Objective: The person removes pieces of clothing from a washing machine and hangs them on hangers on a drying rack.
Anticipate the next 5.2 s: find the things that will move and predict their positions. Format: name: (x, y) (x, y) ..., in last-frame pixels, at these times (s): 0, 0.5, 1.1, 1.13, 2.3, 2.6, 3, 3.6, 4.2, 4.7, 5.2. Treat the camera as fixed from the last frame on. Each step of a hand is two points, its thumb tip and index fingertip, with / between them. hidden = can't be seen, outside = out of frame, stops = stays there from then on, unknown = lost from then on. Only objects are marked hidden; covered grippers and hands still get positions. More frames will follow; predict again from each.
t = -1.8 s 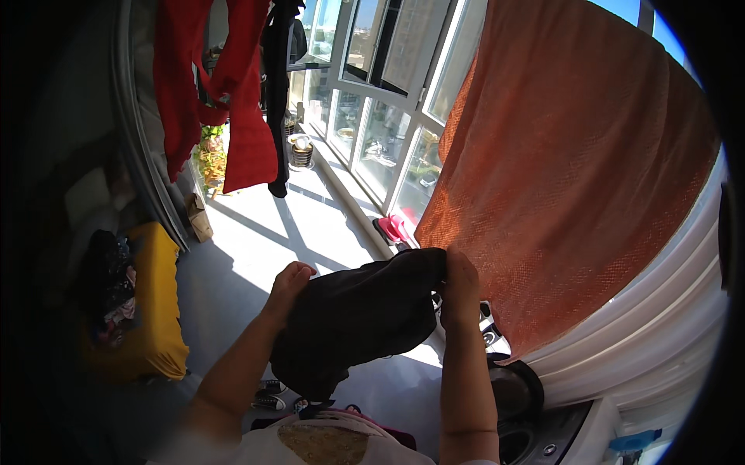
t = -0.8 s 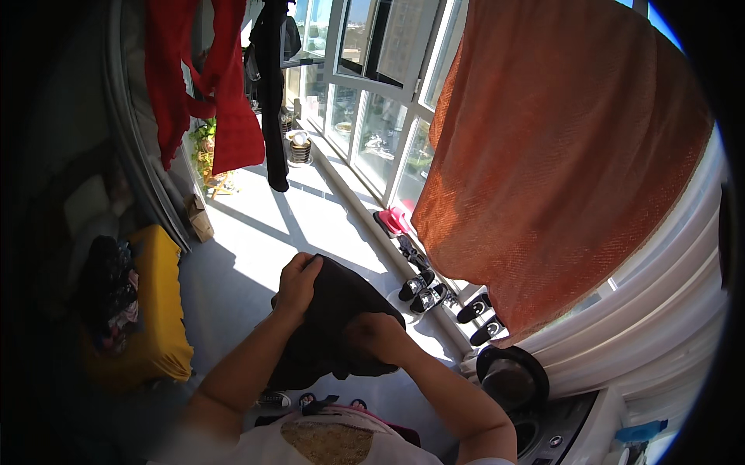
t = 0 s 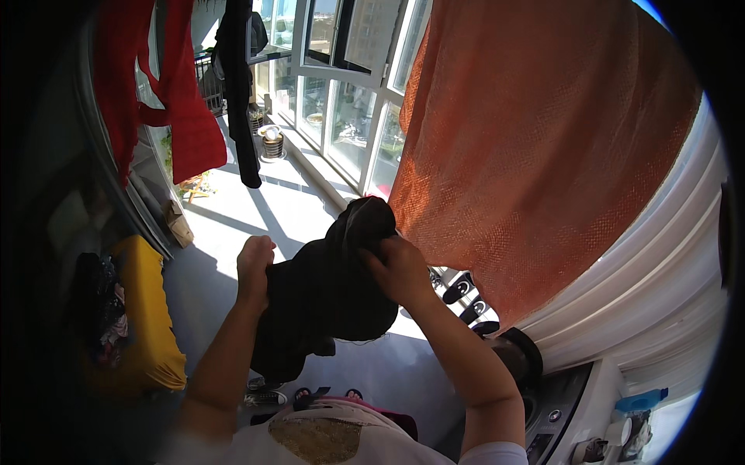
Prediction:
black pants: (327, 294) (307, 304) (317, 320) (316, 317) (310, 312) (321, 333) (324, 301) (305, 320) (317, 325) (322, 312) (316, 312)
left hand: (267, 236)/(273, 250) (283, 256)/(291, 259) (311, 276)/(315, 273) (307, 275)/(309, 272) (309, 262)/(295, 270) (341, 286)/(324, 273) (297, 280)/(288, 277) (323, 263)/(308, 271) (319, 269)/(310, 271) (314, 272)/(305, 278) (297, 275)/(286, 279)
right hand: (364, 252)/(383, 262) (346, 312)/(354, 295) (333, 306)/(328, 302) (337, 301)/(334, 296) (350, 301)/(350, 292) (340, 283)/(349, 283) (405, 242)/(411, 262) (332, 287)/(341, 274) (347, 267)/(356, 264) (377, 252)/(386, 249) (407, 277)/(409, 273)

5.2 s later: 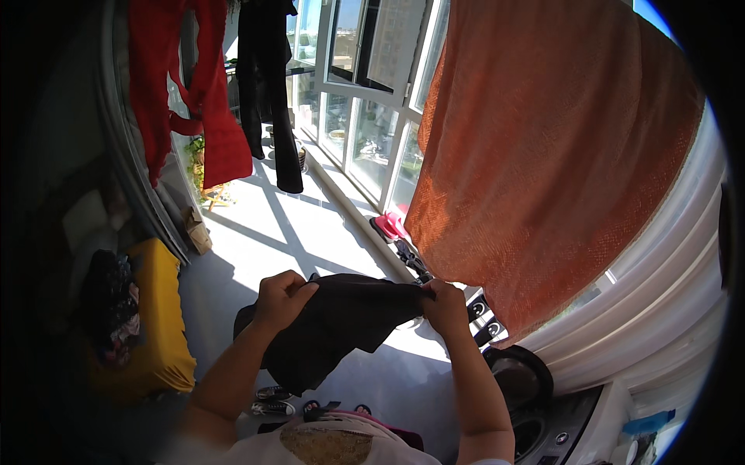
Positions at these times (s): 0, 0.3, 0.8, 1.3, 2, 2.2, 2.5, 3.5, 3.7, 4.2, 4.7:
black pants: (332, 323) (337, 342) (338, 338) (342, 317) (331, 332) (331, 325) (338, 323) (337, 331) (344, 333) (333, 340) (329, 337)
left hand: (315, 286)/(304, 289) (353, 307)/(343, 300) (352, 284)/(344, 293) (331, 268)/(333, 277) (319, 270)/(331, 280) (303, 259)/(320, 269) (302, 253)/(309, 265) (324, 291)/(324, 293) (325, 292)/(323, 297) (321, 278)/(336, 298) (324, 273)/(330, 299)
right hand: (423, 294)/(425, 290) (384, 283)/(387, 281) (368, 320)/(375, 310) (389, 272)/(391, 258) (354, 316)/(356, 291) (374, 300)/(367, 288) (385, 286)/(392, 277) (412, 288)/(395, 275) (410, 279)/(391, 273) (371, 291)/(385, 271) (359, 319)/(360, 301)

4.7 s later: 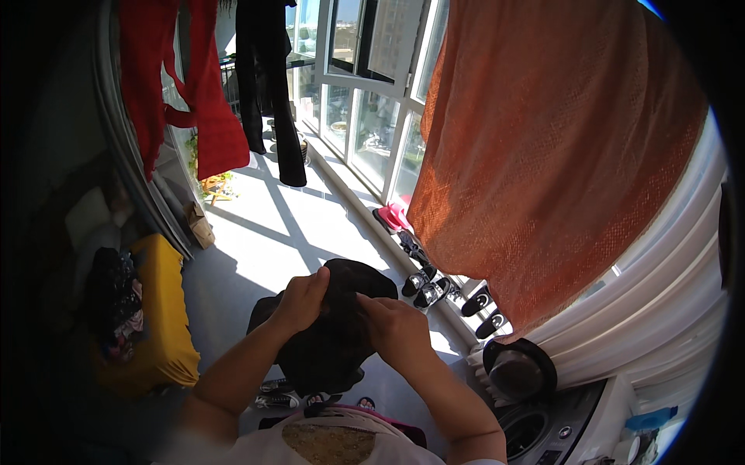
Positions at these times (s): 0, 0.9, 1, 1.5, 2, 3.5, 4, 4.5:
black pants: (331, 331) (318, 350) (319, 340) (327, 315) (320, 293) (325, 288) (332, 244) (354, 278)
left hand: (325, 266)/(333, 293) (338, 303)/(338, 292) (321, 279)/(321, 272) (303, 271)/(305, 266) (281, 177)/(282, 194) (299, 210)/(310, 201) (298, 182)/(305, 170) (266, 219)/(278, 214)
right hand: (361, 313)/(362, 294) (340, 346)/(343, 327) (348, 358)/(347, 334) (404, 295)/(413, 272) (338, 322)/(351, 278) (320, 347)/(359, 302) (303, 342)/(346, 306) (471, 251)/(464, 242)

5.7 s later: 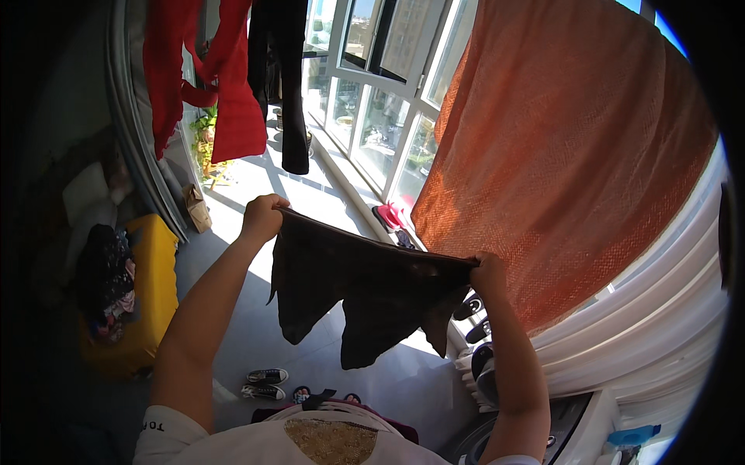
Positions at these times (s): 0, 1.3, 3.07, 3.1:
black pants: (364, 282) (309, 200) (252, 97) (254, 94)
left hand: (275, 209)/(284, 204) (228, 131)/(228, 123) (228, 81)/(237, 67) (233, 83)/(239, 63)
right hand: (473, 268)/(469, 259) (395, 155)/(387, 149) (264, 87)/(270, 84) (266, 84)/(272, 81)

